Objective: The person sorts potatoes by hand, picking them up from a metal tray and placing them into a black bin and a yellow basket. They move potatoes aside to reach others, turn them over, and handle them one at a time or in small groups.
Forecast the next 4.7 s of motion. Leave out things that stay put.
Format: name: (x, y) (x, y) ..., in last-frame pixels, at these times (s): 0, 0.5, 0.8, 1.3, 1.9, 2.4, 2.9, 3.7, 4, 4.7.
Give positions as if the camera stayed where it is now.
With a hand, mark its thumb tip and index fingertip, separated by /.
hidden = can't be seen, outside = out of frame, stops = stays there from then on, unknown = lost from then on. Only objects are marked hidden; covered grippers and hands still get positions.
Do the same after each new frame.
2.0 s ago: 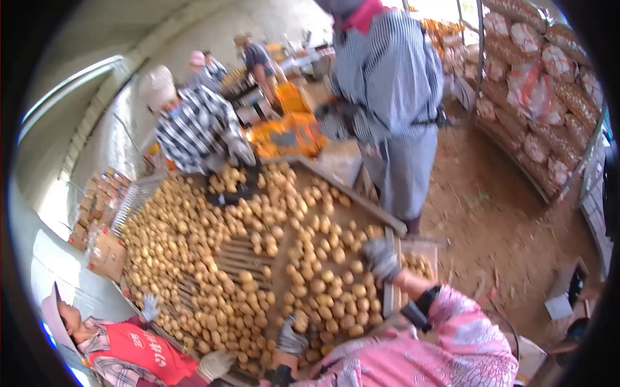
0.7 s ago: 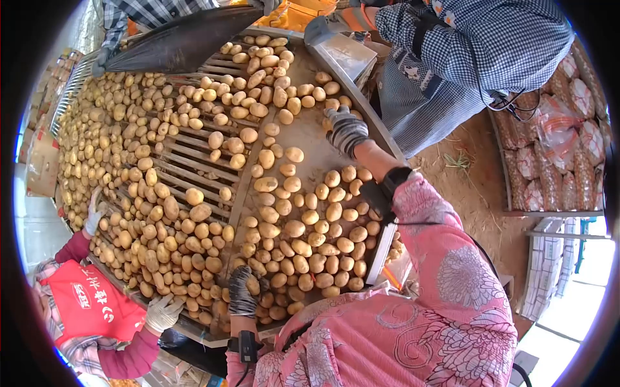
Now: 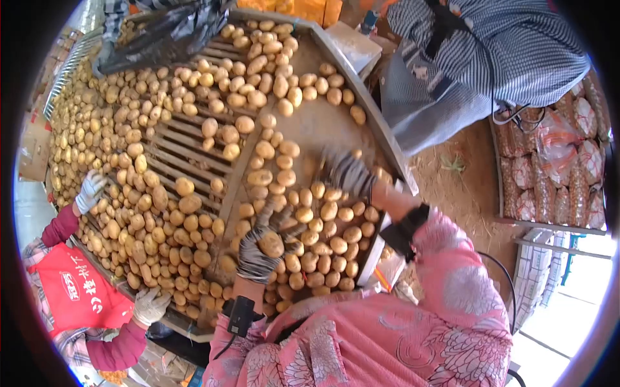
handful of potatoes: (271, 244) (259, 249) (267, 248) (262, 236) (240, 249) (216, 260) (217, 311) (196, 363) (199, 366) hidden
round tan potato: (231, 152) (231, 152) (231, 152) (231, 152) (231, 152) (209, 178) (199, 246) hidden hidden hidden
round brown potato: (244, 125) (244, 125) (244, 125) (244, 125) (228, 135) (229, 192) (219, 274) hidden hidden hidden
left hand: (258, 230)/(273, 205) (249, 237)/(265, 219) (255, 234)/(268, 222) (235, 212)/(266, 210) (213, 235)/(238, 228) (182, 251)/(204, 228) (183, 306)/(195, 288) (186, 368)/(187, 360) (188, 365)/(189, 361) (216, 298)/(208, 279)
right hand: (322, 170)/(314, 147) (332, 83)/(334, 71) (331, 90)/(334, 73) (277, 188)/(260, 163) (234, 142)/(223, 127) (207, 187)/(204, 185) (198, 265)/(190, 259) (302, 221)/(297, 211) (296, 235)/(288, 224) (345, 266)/(340, 253)

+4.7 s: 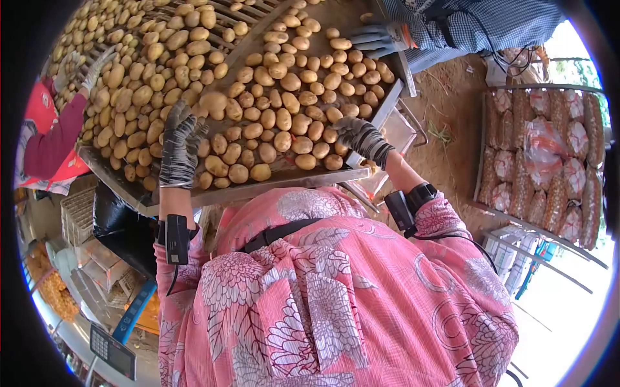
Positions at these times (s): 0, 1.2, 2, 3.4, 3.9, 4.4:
small handful of potatoes: hidden hidden (226, 175) (220, 155) (196, 187) hidden
long pale potato: hidden hidden hidden (360, 46) (224, 168) (173, 207)
left hand: (193, 119)/(192, 105) (256, 137)/(255, 128) (233, 154)/(232, 148) (206, 134)/(215, 132) (173, 178)/(193, 160) (133, 246)/(129, 236)
right hand: (338, 139)/(334, 126) (373, 87)/(372, 71) (312, 143)/(301, 121) (342, 36)/(337, 23) (193, 170)/(179, 155) (144, 174)/(148, 179)

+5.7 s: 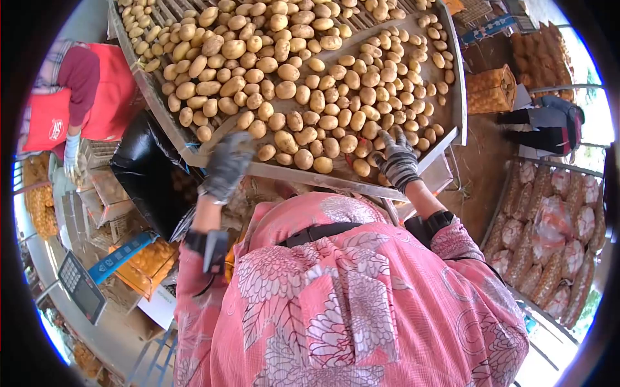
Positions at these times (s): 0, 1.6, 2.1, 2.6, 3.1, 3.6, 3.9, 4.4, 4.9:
handful of potatoes: hidden (277, 114) (249, 136) (254, 137) (247, 155) (166, 190) hidden hidden hidden
left hand: (246, 150)/(244, 137) (247, 96)/(280, 91) (214, 124)/(253, 112) (218, 123)/(256, 109) (210, 143)/(247, 120) (145, 196)/(158, 189) (252, 160)/(250, 148) (312, 156)/(314, 146) (315, 166)/(312, 148)
right hand: (377, 158)/(385, 131) (289, 119)/(269, 94) (274, 65)/(263, 60) (281, 72)/(271, 57) (268, 130)/(255, 116) (365, 156)/(365, 152) (353, 131)/(353, 124) (351, 157)/(342, 150) (353, 157)/(342, 151)

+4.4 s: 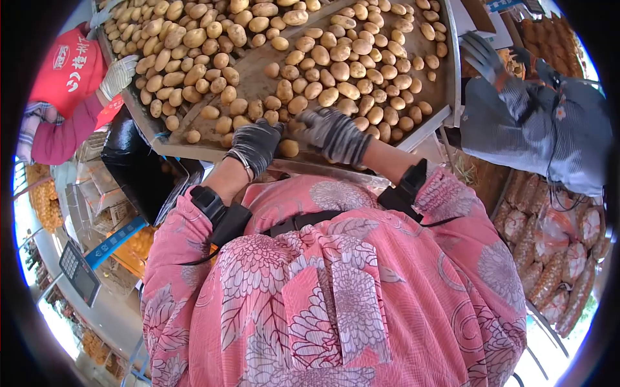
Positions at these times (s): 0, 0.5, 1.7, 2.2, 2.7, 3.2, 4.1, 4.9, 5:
handful of potatoes: hidden hidden (260, 118) (266, 112) (145, 183) hidden hidden hidden hidden
handful of potatoes: hidden hidden hidden hidden hidden hidden (268, 82) (276, 55) (272, 60)
left hand: (271, 139)/(275, 128) (275, 150)/(273, 130) (241, 92)/(274, 99) (245, 93)/(278, 94) (129, 179)/(141, 166) (194, 97)/(203, 93) (267, 64)/(269, 68) (273, 53)/(278, 47) (266, 60)/(272, 57)
right hand: (311, 138)/(301, 132) (315, 139)/(304, 132) (337, 79)/(337, 60) (285, 98)/(280, 77) (359, 57)/(362, 37) (317, 59)/(323, 58) (336, 13)/(339, 11) (310, 18)/(307, 6) outside

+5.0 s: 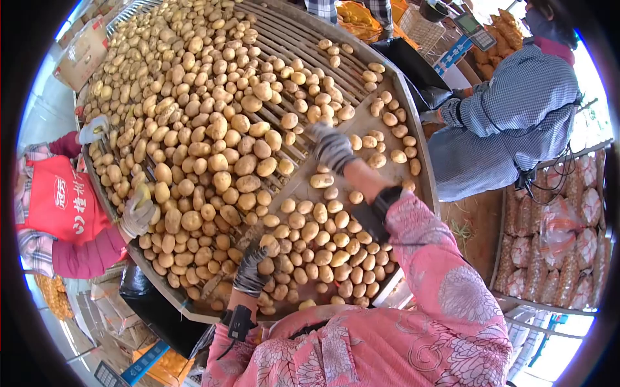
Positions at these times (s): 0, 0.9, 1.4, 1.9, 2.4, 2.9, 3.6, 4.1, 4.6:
handful of potatoes: (269, 245) (257, 249) (246, 290) (176, 324) hidden hidden hidden hidden hidden
round yellow potato: (307, 305) (307, 305) (307, 305) (307, 305) (307, 305) (307, 305) (296, 302) (288, 300) (260, 316)
oval brown potato: hidden hidden hidden hidden hidden (346, 262) (346, 262) (342, 265) (279, 298)
left hand: (266, 250)/(268, 237) (241, 234)/(263, 223) (213, 284)/(236, 272) (162, 324)/(161, 322) (253, 313)/(245, 292) (271, 304)/(266, 283) (310, 311)/(318, 305) (289, 286)/(294, 281) (239, 298)/(270, 291)
right hand: (307, 152)/(309, 138) (304, 145)/(298, 130) (272, 277)/(258, 261) (349, 281)/(342, 262) (355, 262)/(349, 233) (341, 303)/(329, 294) (373, 273)/(369, 266) (346, 277)/(341, 261) (299, 284)/(295, 262)

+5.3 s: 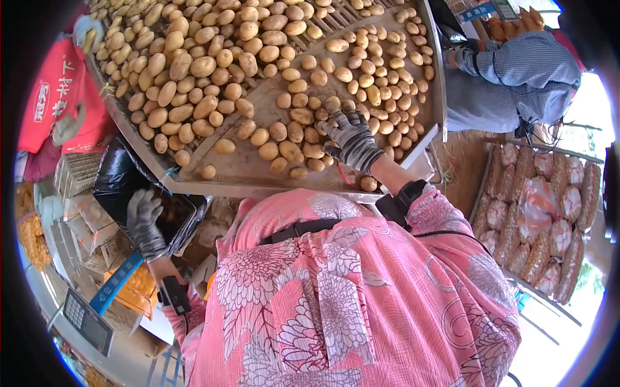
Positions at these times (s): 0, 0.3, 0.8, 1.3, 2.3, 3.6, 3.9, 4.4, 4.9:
handful of oblong potatoes: hidden hidden (356, 145) (309, 142) (320, 130) (294, 137) (275, 143) (152, 231) hidden
oval yellow potato: hidden hidden hidden hidden hidden (329, 49) (332, 83) (360, 103) (361, 132)
left hand: (148, 199)/(144, 190) (279, 157)/(284, 143) (288, 165)/(297, 152) (332, 136)/(329, 131) (322, 101)/(345, 103) (275, 116)/(301, 114) (244, 136)/(273, 121) (140, 228)/(143, 223) (279, 145)/(279, 136)
right hand: (328, 149)/(323, 123) (354, 163)/(352, 144) (385, 123)/(384, 111) (363, 125)/(361, 103) (369, 108)/(369, 89) (331, 55)/(327, 39) (339, 92)/(328, 73) (367, 101)/(353, 89) (360, 120)/(350, 112)

